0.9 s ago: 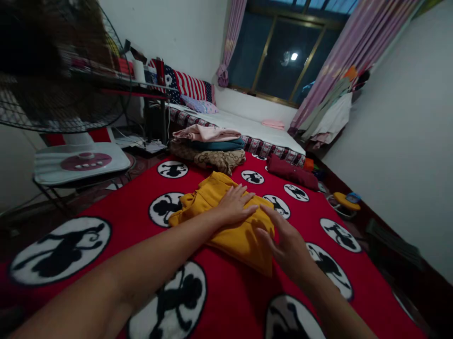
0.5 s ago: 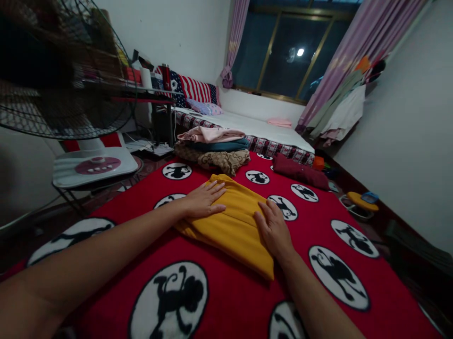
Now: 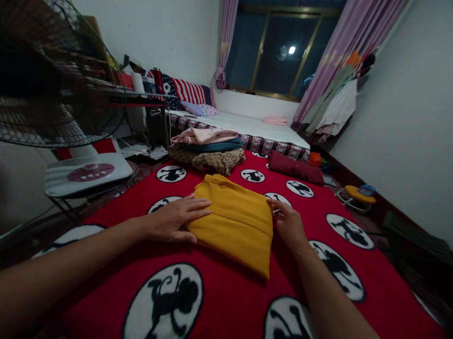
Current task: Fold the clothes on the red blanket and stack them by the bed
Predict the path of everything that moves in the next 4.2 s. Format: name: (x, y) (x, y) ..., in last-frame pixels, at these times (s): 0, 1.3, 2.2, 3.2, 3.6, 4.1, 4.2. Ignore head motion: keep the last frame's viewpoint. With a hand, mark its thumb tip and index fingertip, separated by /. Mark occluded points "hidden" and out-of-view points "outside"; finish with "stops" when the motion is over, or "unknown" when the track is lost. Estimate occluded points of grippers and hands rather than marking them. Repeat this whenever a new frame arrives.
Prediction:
mustard yellow sweatshirt: (232, 222) (240, 212) (267, 223) (271, 222) (270, 221) (274, 223) (275, 223)
right hand: (275, 212)/(266, 201) (277, 208)/(278, 204) (304, 213)/(307, 203) (230, 224)/(225, 216) (234, 220)/(234, 206) (232, 221)/(230, 210) (235, 219)/(231, 212)

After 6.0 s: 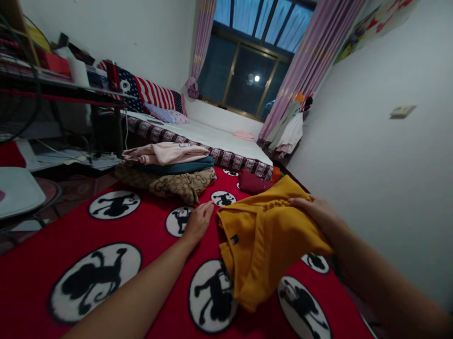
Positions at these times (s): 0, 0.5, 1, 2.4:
mustard yellow sweatshirt: (270, 239) (262, 157) (261, 186) (260, 183)
left hand: (212, 205)/(215, 202) (214, 210)/(215, 205) (217, 213)/(219, 210) (217, 222)/(222, 224)
right hand: (288, 201)/(288, 199) (279, 140)/(279, 138) (252, 187)/(257, 179) (243, 178)/(249, 168)

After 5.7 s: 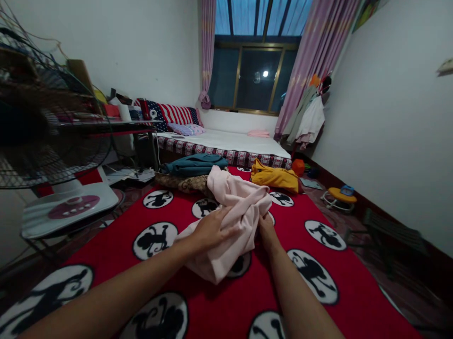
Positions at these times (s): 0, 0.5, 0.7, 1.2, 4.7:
pale pink sweatshirt: (230, 224) (232, 219) (243, 216) (248, 236) (227, 250)
left hand: (239, 232)/(236, 208) (180, 165)/(186, 167) (166, 154)/(176, 155) (230, 195)/(237, 190) unknown

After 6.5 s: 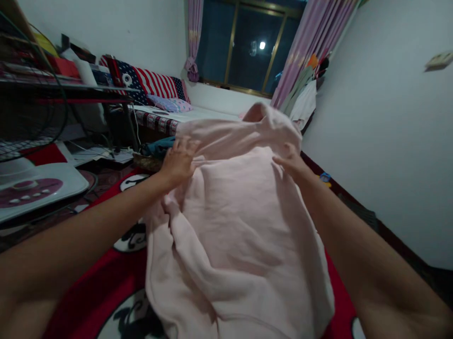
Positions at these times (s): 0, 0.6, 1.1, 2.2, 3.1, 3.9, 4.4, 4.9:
pale pink sweatshirt: (237, 226) (225, 233) (232, 229) (232, 214) (228, 213) (240, 208) (234, 218) (226, 229)
left hand: (197, 164)/(201, 150) (145, 232)/(155, 221) (224, 199)/(225, 186) (218, 192)/(217, 184) (217, 191)/(217, 183) (211, 167)/(212, 159) (230, 192)/(231, 183) unknown

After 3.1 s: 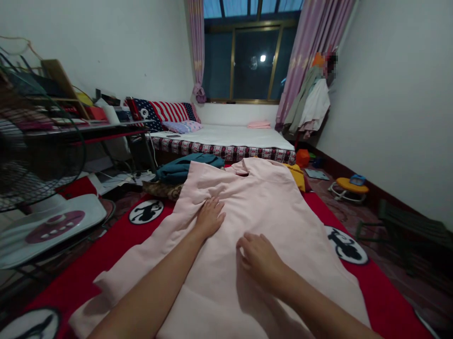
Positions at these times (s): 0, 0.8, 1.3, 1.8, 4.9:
pale pink sweatshirt: (237, 240) (251, 233) (244, 246) (234, 262) (238, 216)
left hand: (224, 214)/(224, 204) (217, 186)/(218, 178) (239, 213)/(240, 203) unknown
right hand: (244, 257)/(237, 248) (217, 250)/(218, 228) (217, 251)/(219, 233) (256, 279)/(248, 252) (312, 248)/(318, 233)

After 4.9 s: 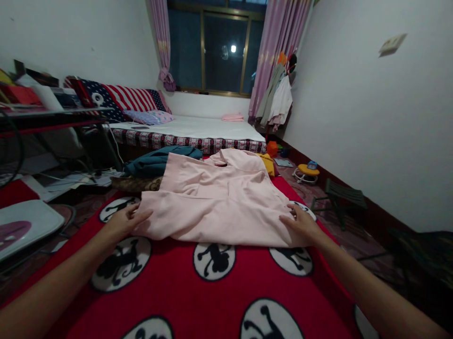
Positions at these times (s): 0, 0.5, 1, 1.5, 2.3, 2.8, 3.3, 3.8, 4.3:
pale pink sweatshirt: (219, 201) (228, 203) (228, 205) (230, 207) (225, 206) (225, 206) (228, 205) stops
left hand: (154, 210)/(150, 208) (162, 203)/(159, 198) (204, 218)/(207, 205) (195, 207)/(198, 201) (219, 209)/(216, 206) (219, 209)/(216, 207) (219, 210)/(216, 207) (206, 200)/(206, 201) (180, 199)/(185, 201)
right hand: (280, 217)/(284, 206) (315, 227)/(308, 224) (253, 220)/(251, 207) (254, 220)/(252, 209) (273, 185)/(274, 183) unknown

